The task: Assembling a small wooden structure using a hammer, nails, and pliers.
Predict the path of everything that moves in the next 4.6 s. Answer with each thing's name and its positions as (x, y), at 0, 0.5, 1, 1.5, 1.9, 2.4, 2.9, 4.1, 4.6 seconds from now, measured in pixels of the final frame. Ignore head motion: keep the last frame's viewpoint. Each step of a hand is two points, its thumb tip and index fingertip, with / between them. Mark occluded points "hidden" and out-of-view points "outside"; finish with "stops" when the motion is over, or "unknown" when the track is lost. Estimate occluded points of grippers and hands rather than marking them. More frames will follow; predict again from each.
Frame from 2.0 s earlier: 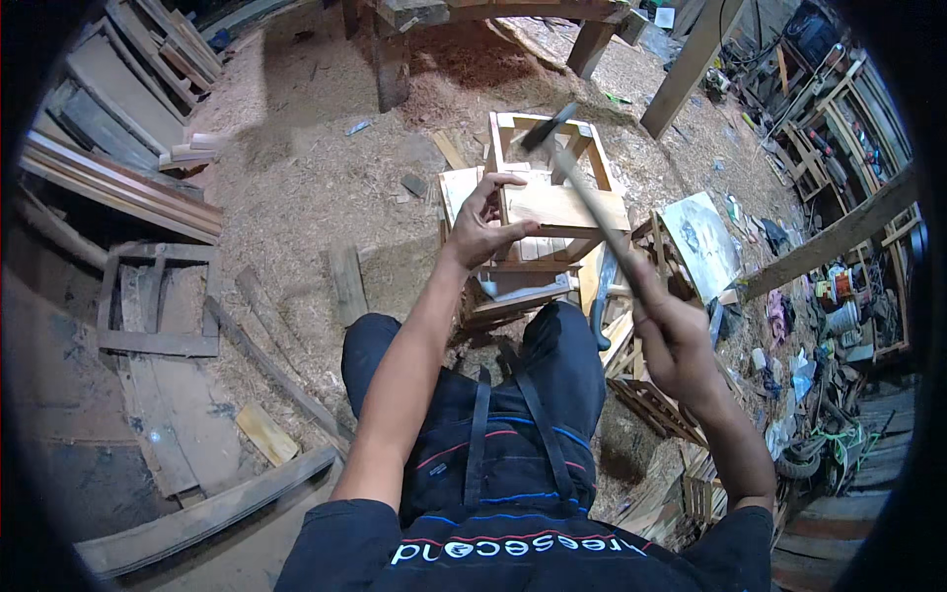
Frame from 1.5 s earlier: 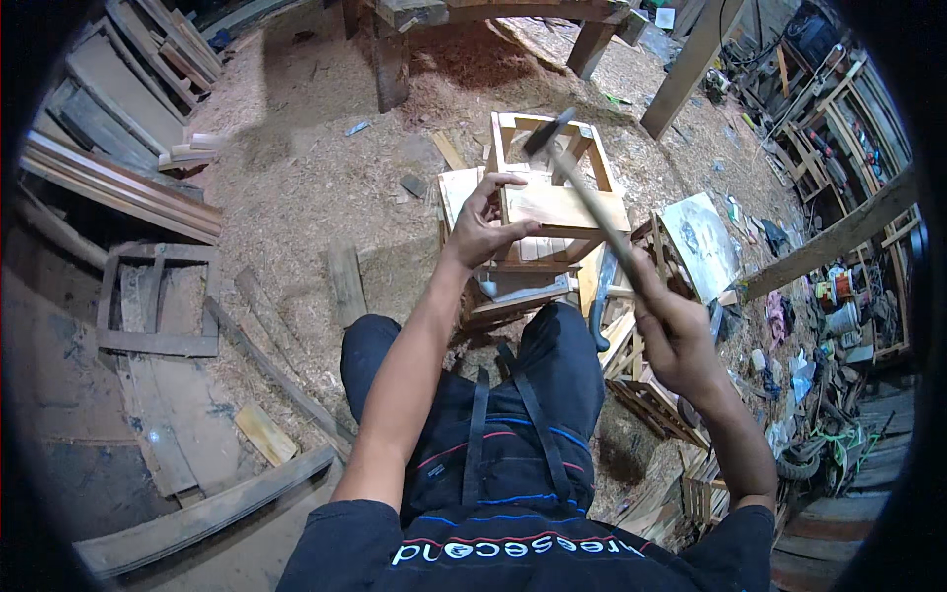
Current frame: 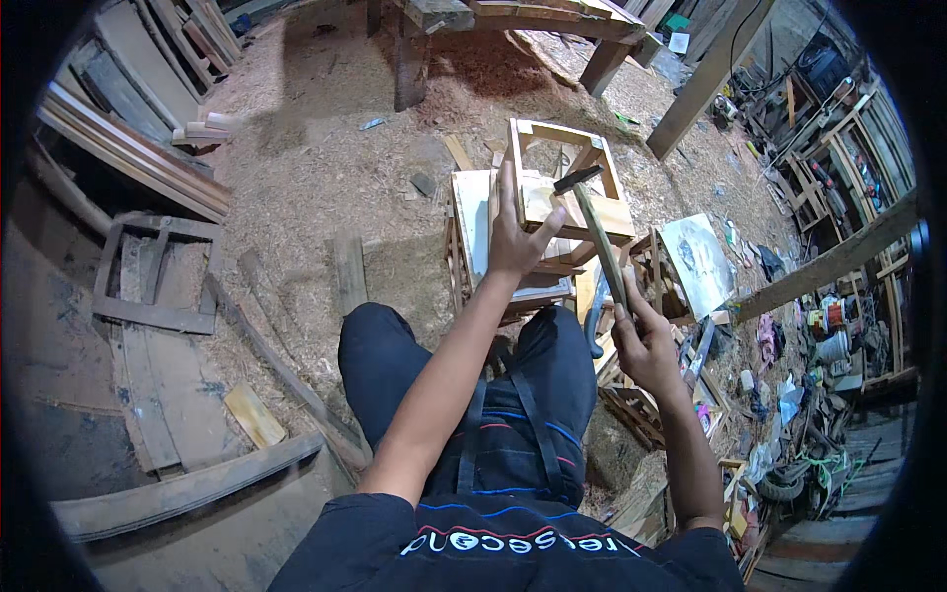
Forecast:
hammer with wooden handle: (601, 244) (611, 238) (602, 242) (597, 246) (628, 232) (616, 228) (623, 239) (620, 272) (595, 297)
small wooden crate frame: (565, 197) (566, 197) (565, 198) (563, 196) (565, 197) (562, 198) (502, 190) (495, 206) (493, 204)
left hand: (562, 212)/(508, 164) (575, 226)/(521, 160) (574, 230)/(536, 171) (566, 225)/(539, 190) (570, 224)/(543, 190) (565, 222)/(539, 188) (572, 197)/(534, 155) (533, 268)/(546, 182) (532, 268)/(545, 185)
right hand: (618, 312)/(621, 273) (628, 310)/(630, 270) (621, 307)/(625, 267) (628, 325)/(629, 282) (629, 321)/(637, 275) (611, 310)/(622, 283) (602, 313)/(612, 297) (614, 362)/(628, 327) (608, 374)/(624, 331)

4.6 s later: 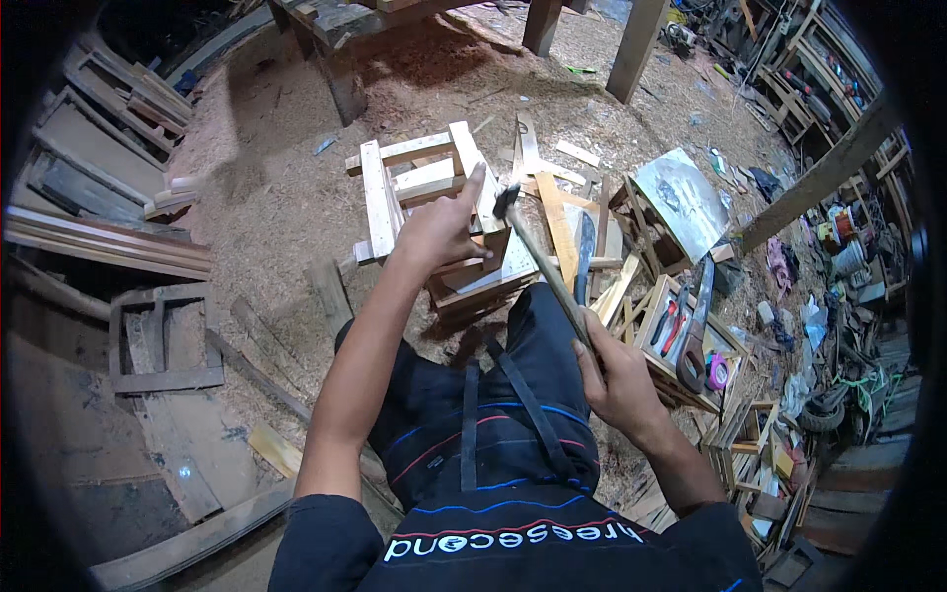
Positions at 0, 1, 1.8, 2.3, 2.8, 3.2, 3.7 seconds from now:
hammer with wooden handle: (549, 274) (578, 240) (570, 242) (566, 266) (567, 253) (556, 265) (554, 266)
left hand: (486, 255)/(479, 165) (482, 244)/(481, 158) (503, 251)/(472, 163) (521, 234)/(491, 189) (507, 234)/(484, 196) stops
right hand: (581, 354)/(589, 304) (587, 342)/(592, 297) (578, 328)/(580, 300) (580, 324)/(569, 302) (591, 317)/(580, 294) (579, 334)/(568, 309) (589, 324)/(579, 302)

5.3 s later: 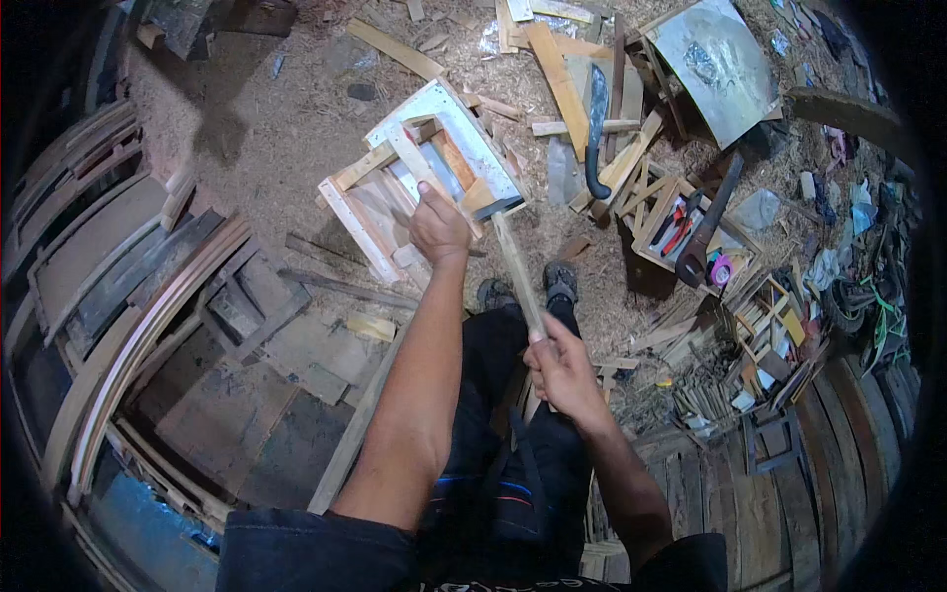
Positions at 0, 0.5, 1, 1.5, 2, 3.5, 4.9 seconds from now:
hammer with wooden handle: (519, 277) (589, 243) (518, 250) (514, 254) (518, 253) (554, 232) (542, 186)
left hand: (420, 181)/(437, 200) (419, 180)/(435, 201) (418, 178)/(432, 197) (446, 167)/(440, 184) (446, 166)/(434, 186) (438, 172)/(438, 186) (347, 240)/(409, 240)
right hand: (538, 329)/(531, 309) (572, 313)/(567, 291) (515, 300)/(510, 296) (520, 294)/(512, 289) (528, 305)/(526, 277) (580, 253)/(566, 229) (499, 220)/(510, 211)

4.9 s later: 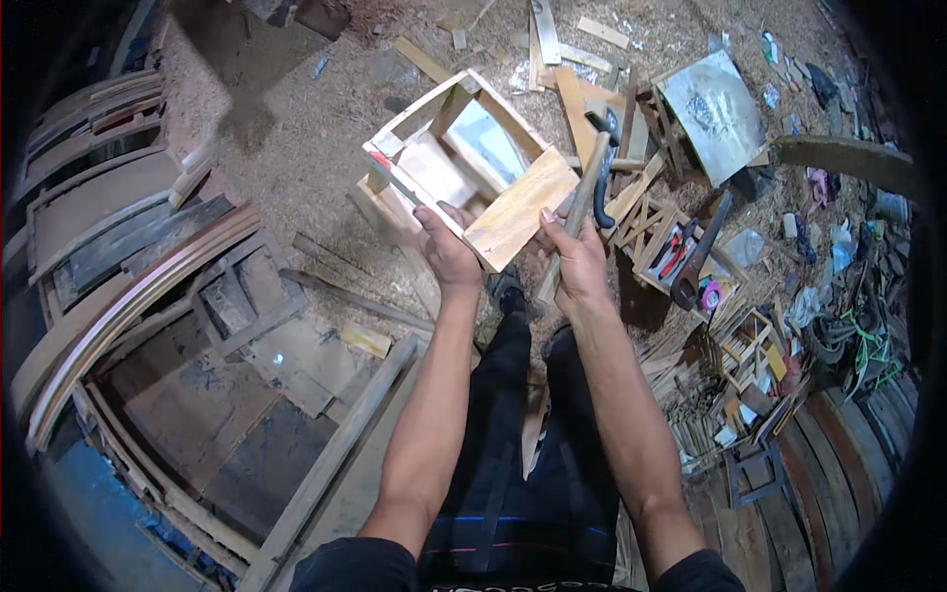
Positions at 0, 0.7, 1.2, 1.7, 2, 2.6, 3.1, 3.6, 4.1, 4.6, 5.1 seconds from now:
hammer with wooden handle: (584, 189) (599, 159) (627, 180) (579, 160) (585, 169) (596, 169) (610, 183) (577, 243) (562, 250) (554, 245) (553, 246)
small wooden crate frame: (471, 169) (504, 158) (521, 158) (467, 188) (470, 187) (482, 171) (485, 163) (494, 160) (496, 167) (499, 169) (503, 170)
left hand: (413, 207)/(465, 221) (471, 199)/(466, 200) (495, 214)/(491, 188) (497, 227)/(493, 220) (508, 187)/(508, 210) (515, 173)/(511, 199) (529, 165)/(517, 199) (533, 164)/(520, 201) (533, 173)/(503, 219) (537, 175)/(510, 221) (542, 175)/(513, 218)
right hand: (548, 212)/(555, 210) (578, 205)/(590, 193) (581, 211)/(591, 203) (544, 204)/(554, 193) (548, 205)/(559, 196) (552, 201)/(563, 194) (583, 237)/(588, 231) (596, 321)/(600, 268) (579, 335)/(586, 280) (578, 341)/(579, 274) (588, 347)/(581, 280)

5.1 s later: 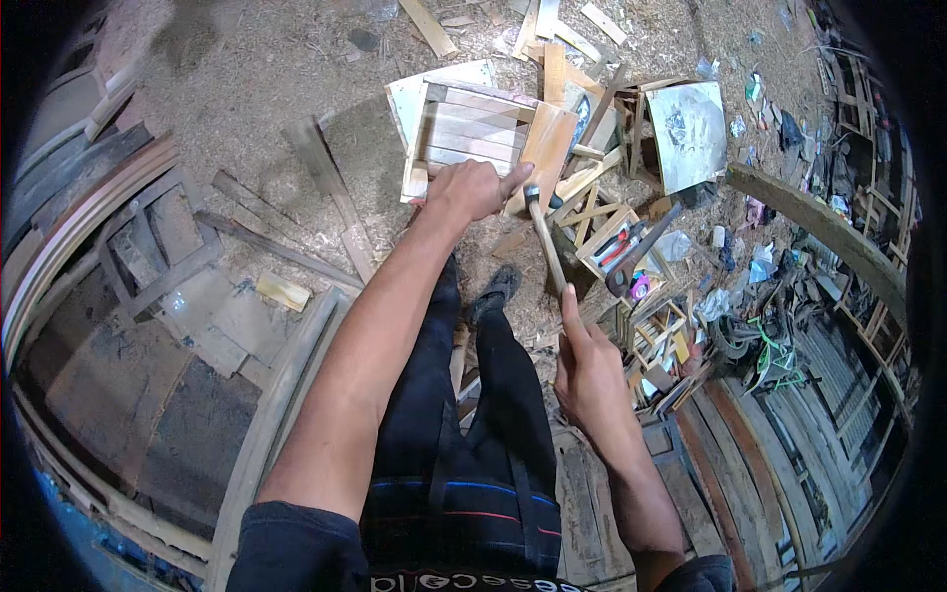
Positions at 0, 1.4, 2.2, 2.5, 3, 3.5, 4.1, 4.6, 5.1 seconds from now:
hammer with wooden handle: (547, 249) (540, 224) (594, 240) (600, 221) (582, 196) (593, 169) (564, 247) (540, 276) (569, 258)
small wooden crate frame: (485, 144) (482, 142) (490, 139) (478, 134) (464, 143) (473, 139) (465, 141) (466, 146) (472, 141)
right hand: (570, 350)/(575, 289) (576, 336)/(577, 281) (662, 275)/(634, 235) (655, 257)/(641, 229) (640, 226)/(625, 203) (651, 227)/(632, 206) (605, 294)/(600, 271) (590, 314)/(586, 290) (588, 308)/(590, 279)

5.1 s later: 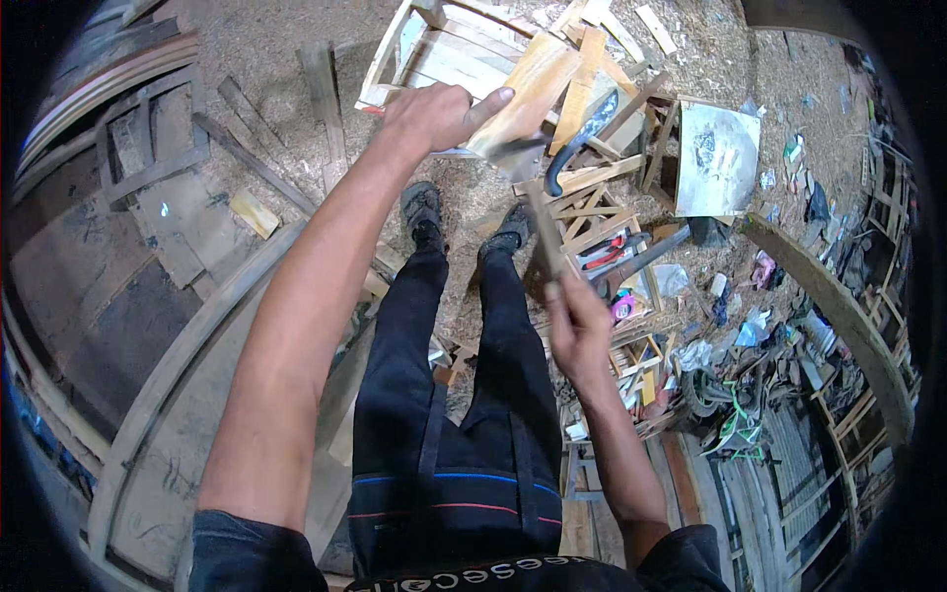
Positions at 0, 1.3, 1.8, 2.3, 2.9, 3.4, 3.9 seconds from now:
hammer with wooden handle: (546, 229) (579, 227) (537, 285) (525, 201) (526, 104) (504, 100) (602, 201)
small wooden crate frame: (468, 74) (467, 78) (455, 54) (485, 125) (474, 113) (491, 117) (471, 123)
left hand: (513, 97)/(451, 129) (515, 102)/(459, 125) (500, 59)/(459, 103) (475, 38)/(484, 86) (443, 24)/(453, 79) (446, 28)/(450, 83) (376, 67)/(419, 106)
right hand: (554, 296)/(565, 262) (531, 297)/(547, 260) (502, 337)/(516, 318) (489, 259)/(500, 240) (465, 167)/(461, 172) (487, 158)/(484, 177) (557, 196)/(554, 188)

